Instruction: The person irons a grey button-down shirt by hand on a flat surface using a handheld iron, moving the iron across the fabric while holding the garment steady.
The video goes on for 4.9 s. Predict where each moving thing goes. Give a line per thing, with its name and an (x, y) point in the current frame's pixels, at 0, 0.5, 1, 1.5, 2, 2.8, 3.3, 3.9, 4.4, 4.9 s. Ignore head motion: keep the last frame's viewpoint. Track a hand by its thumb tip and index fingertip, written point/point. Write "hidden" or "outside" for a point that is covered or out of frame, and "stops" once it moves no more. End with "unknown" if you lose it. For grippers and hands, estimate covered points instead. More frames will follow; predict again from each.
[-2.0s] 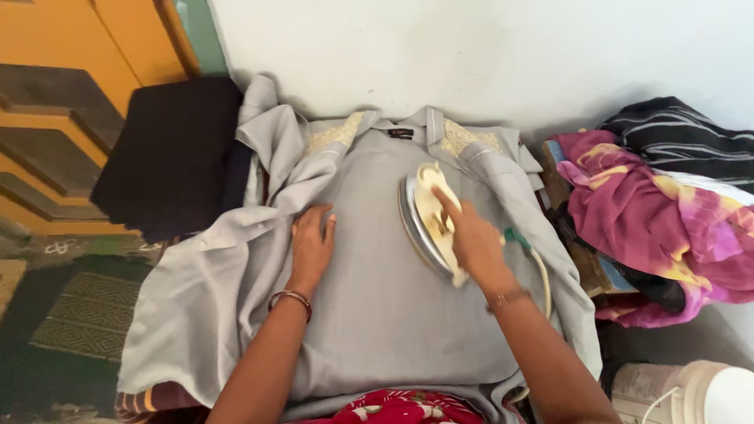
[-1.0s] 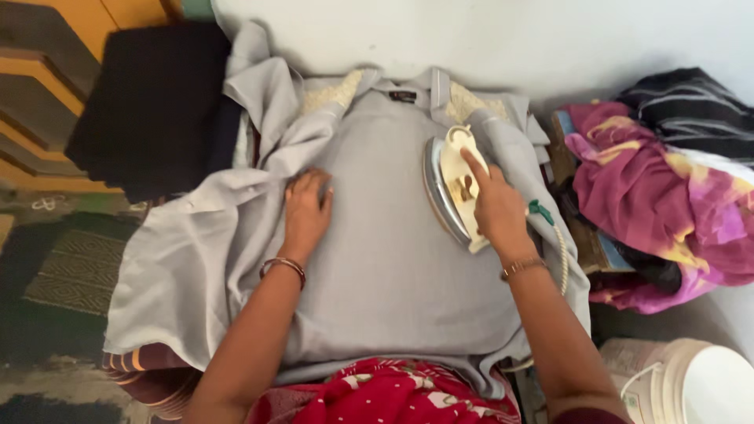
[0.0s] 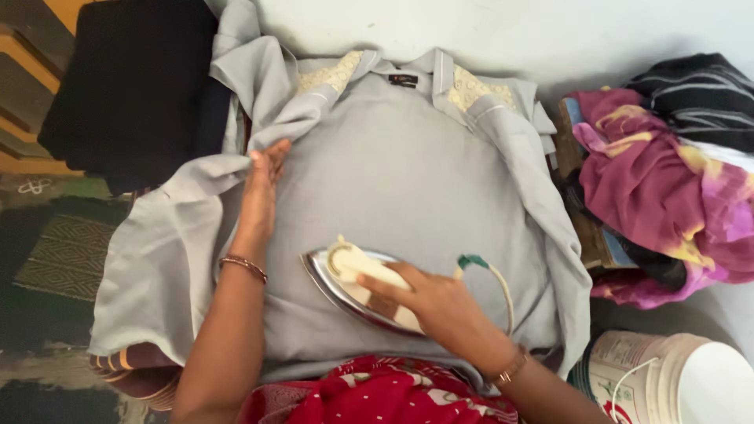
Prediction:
cream electric iron: (365, 286) (356, 176) (378, 217) (401, 194) (425, 206) (462, 151) (482, 249) (474, 183) (434, 185) (417, 154)
left hand: (253, 152)/(285, 144) (276, 155)/(287, 142) (291, 165)/(293, 149) (314, 171)/(310, 154) (303, 175)/(299, 157) (306, 185)/(304, 169) (319, 194)/(315, 171) (310, 188)/(309, 172) (322, 192)/(320, 170) (318, 192)/(316, 172)
right hand: (411, 298)/(360, 276) (386, 174)/(346, 148) (416, 224)/(378, 197) (437, 197)/(402, 169) (461, 212)/(432, 178) (488, 166)/(470, 115) (509, 265)/(498, 215) (495, 202)/(480, 152) (460, 194)/(441, 153) (442, 163)/(416, 120)

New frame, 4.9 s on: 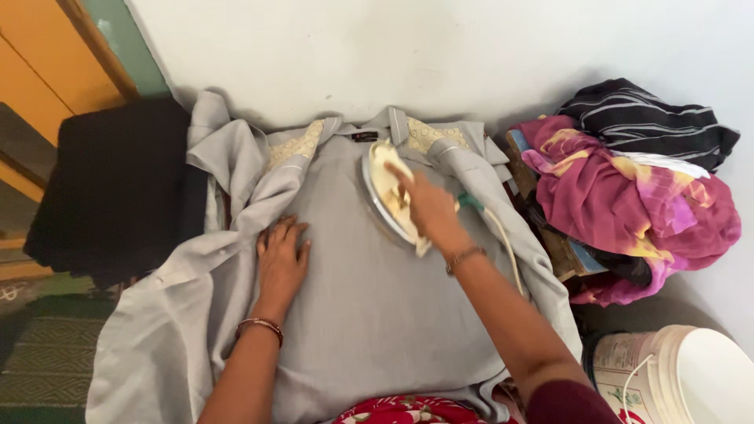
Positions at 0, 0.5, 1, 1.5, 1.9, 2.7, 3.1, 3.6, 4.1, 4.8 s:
cream electric iron: (394, 196) (363, 198) (360, 213) (370, 269) (370, 254) (395, 324) (331, 333) (436, 290) (390, 181) (397, 273)
left hand: (308, 243)/(304, 224) (310, 242)/(304, 222) (305, 236)/(297, 218) (308, 238)/(299, 217) (292, 228)/(287, 212) (272, 212)/(283, 204) (244, 209)/(264, 204) (320, 242)/(312, 222) (320, 239)/(311, 216) (301, 232)/(294, 215)
right hand: (417, 200)/(387, 166) (386, 201)/(356, 173) (384, 215)/(352, 188) (373, 263)/(380, 233) (374, 231)/(385, 236) (405, 318)/(419, 310) (322, 333)/(344, 322) (446, 270)/(457, 274) (394, 155)/(406, 165) (392, 259)/(406, 257)

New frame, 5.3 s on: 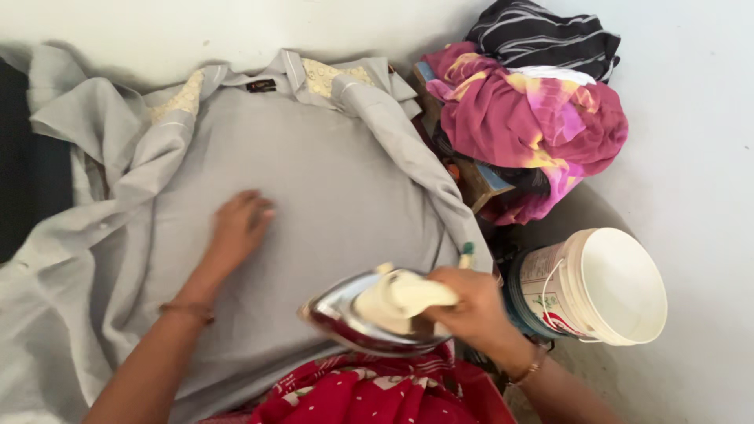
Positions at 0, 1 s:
cream electric iron: (384, 311) (569, 266)
left hand: (270, 213)/(265, 202) (319, 151)/(325, 143)
right hand: (424, 304)/(426, 283) (594, 278)/(589, 278)

